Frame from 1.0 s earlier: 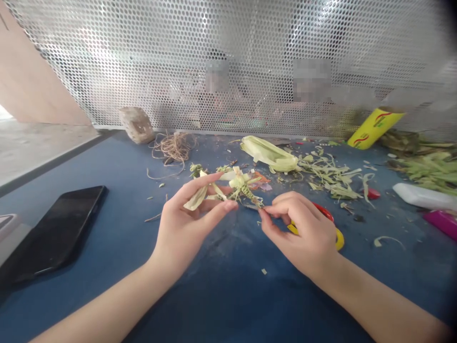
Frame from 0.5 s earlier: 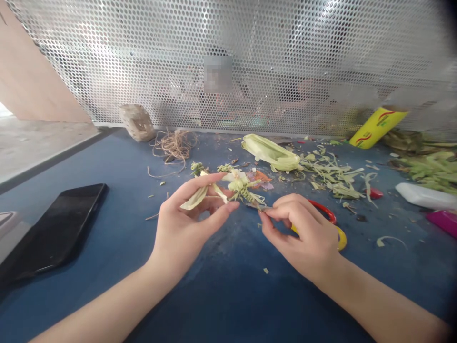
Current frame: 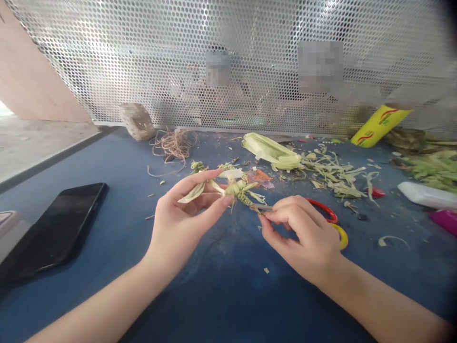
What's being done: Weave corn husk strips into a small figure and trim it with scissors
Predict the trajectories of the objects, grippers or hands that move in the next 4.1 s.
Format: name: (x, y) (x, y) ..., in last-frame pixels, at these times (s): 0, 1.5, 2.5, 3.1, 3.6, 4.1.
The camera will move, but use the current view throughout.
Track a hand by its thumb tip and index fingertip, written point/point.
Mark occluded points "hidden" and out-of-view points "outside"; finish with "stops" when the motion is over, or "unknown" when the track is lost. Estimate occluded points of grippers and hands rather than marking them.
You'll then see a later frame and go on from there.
knotted corn husk figure with pale leafy strips: (227, 191) (208, 177) (250, 213) (257, 222) stops
left hand: (232, 198)/(222, 176) (208, 178)/(213, 172) (259, 228)/(244, 212) (251, 231)/(254, 220) (248, 217)/(247, 223) (264, 231)/(263, 229)
right hand: (266, 218)/(272, 228) (276, 199)/(269, 196) (259, 215)/(256, 212) (267, 236)/(271, 236) (273, 225)/(273, 207) (259, 230)/(261, 229)

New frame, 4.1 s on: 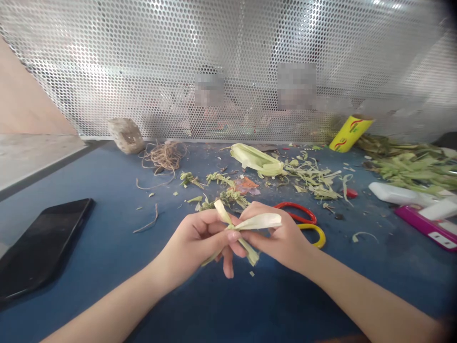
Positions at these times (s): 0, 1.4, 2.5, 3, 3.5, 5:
knotted corn husk figure with pale leafy strips: (236, 227) (227, 216) (229, 217) (226, 218) (233, 221) (236, 229)
left hand: (242, 235)/(242, 233) (230, 217)/(235, 213) (233, 226)/(234, 217) (232, 225)/(229, 219) (238, 235)/(241, 225) (239, 228)/(238, 239)
right hand: (240, 235)/(242, 234) (254, 232)/(242, 228) (239, 218)/(238, 221) (244, 236)/(234, 235) (235, 225)/(244, 225) (243, 227)/(244, 221)

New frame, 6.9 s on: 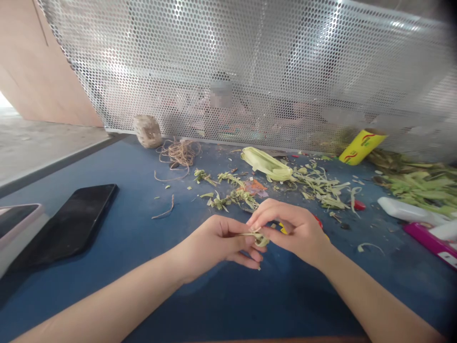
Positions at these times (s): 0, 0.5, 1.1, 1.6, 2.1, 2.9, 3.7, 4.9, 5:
knotted corn husk figure with pale leafy strips: (257, 237) (255, 242) (254, 236) (252, 230) (253, 225) (259, 228) (254, 234) (255, 227) (255, 226)
left hand: (264, 242)/(269, 251) (260, 248)/(267, 257) (260, 239)/(264, 247) (256, 238)/(265, 234) (256, 233)/(264, 229) (252, 234)/(269, 230) (257, 246)/(264, 234) (260, 238)/(264, 208) (259, 238)/(258, 202)
right hand: (258, 232)/(255, 234) (263, 247)/(260, 251) (269, 237)/(259, 243) (263, 236)/(263, 244) (262, 232)/(259, 238) (262, 236)/(256, 220) (256, 244)/(252, 224) (257, 236)/(255, 223) (257, 236)/(256, 223)

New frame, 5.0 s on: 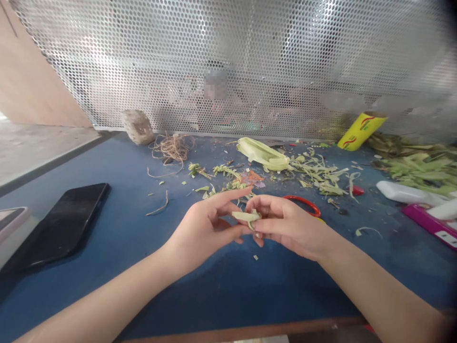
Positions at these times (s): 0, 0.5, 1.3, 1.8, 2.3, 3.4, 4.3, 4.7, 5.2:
knotted corn husk figure with pale leafy strips: (248, 218) (248, 217) (249, 222) (249, 226) (250, 231) (255, 205) (250, 222) (243, 214) (249, 219)
left hand: (252, 230)/(251, 192) (248, 230)/(248, 180) (252, 235)/(235, 166) (253, 237)/(231, 163) (257, 246)/(232, 168) (246, 219)/(229, 165) (262, 222)/(259, 221) (253, 222)/(249, 210) (254, 231)/(213, 181)
right hand: (250, 228)/(249, 214) (252, 225)/(251, 212) (251, 235)/(248, 219) (252, 236)/(245, 221) (254, 243)/(241, 223) (261, 195)/(267, 206) (252, 208)/(256, 216) (247, 227)/(246, 196) (241, 231)/(243, 227)

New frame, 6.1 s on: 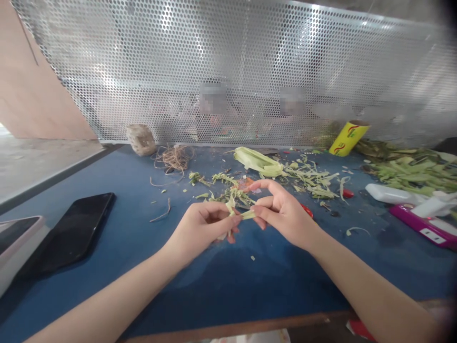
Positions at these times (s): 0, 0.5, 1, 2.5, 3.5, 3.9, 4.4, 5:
knotted corn husk figure with pale leafy strips: (236, 213) (238, 216) (239, 224) (242, 208) (237, 216) (230, 213) (228, 212) (236, 217)
left hand: (245, 220)/(242, 224) (249, 233)/(242, 228) (247, 226)/(244, 232) (245, 225)/(233, 193) (245, 218)/(245, 219) (241, 216)/(239, 217) (239, 214)/(236, 225) (241, 223)/(234, 193)
right hand: (251, 207)/(248, 193) (237, 219)/(241, 213) (244, 212)/(250, 215) (238, 216)/(241, 215) (243, 208)/(246, 212) (243, 218)/(248, 208) (243, 225)/(248, 232) (240, 223)/(243, 196)

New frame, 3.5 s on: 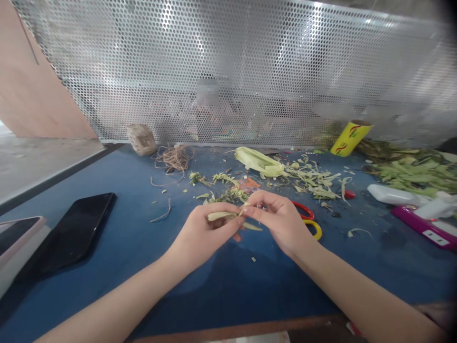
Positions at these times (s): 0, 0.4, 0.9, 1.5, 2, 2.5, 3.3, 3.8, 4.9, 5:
knotted corn husk figure with pale leafy strips: (239, 217) (232, 214) (230, 213) (238, 219) (239, 216) (240, 208) (247, 199) (248, 198) (255, 193) (256, 193)
small green woven husk sprig: (198, 178) (198, 178) (198, 178) (198, 178) (198, 178) (198, 178) (213, 173) (213, 174) (205, 162) (210, 167)
left hand: (246, 220)/(247, 220) (243, 218)/(241, 219) (241, 215)/(238, 226) (243, 224)/(236, 194) (243, 224)/(231, 192) (237, 215)/(234, 194) (200, 180)/(202, 176) (198, 188)/(203, 183) (200, 172)/(201, 166) (204, 175)/(202, 164)
right hand: (244, 210)/(247, 213) (244, 220)/(250, 209) (244, 226)/(249, 233) (241, 224)/(245, 196) (241, 225)/(245, 223) (244, 215)/(248, 218) (250, 207)/(255, 212) (250, 204)/(256, 210) (258, 200)/(261, 205) (259, 199)/(261, 204)

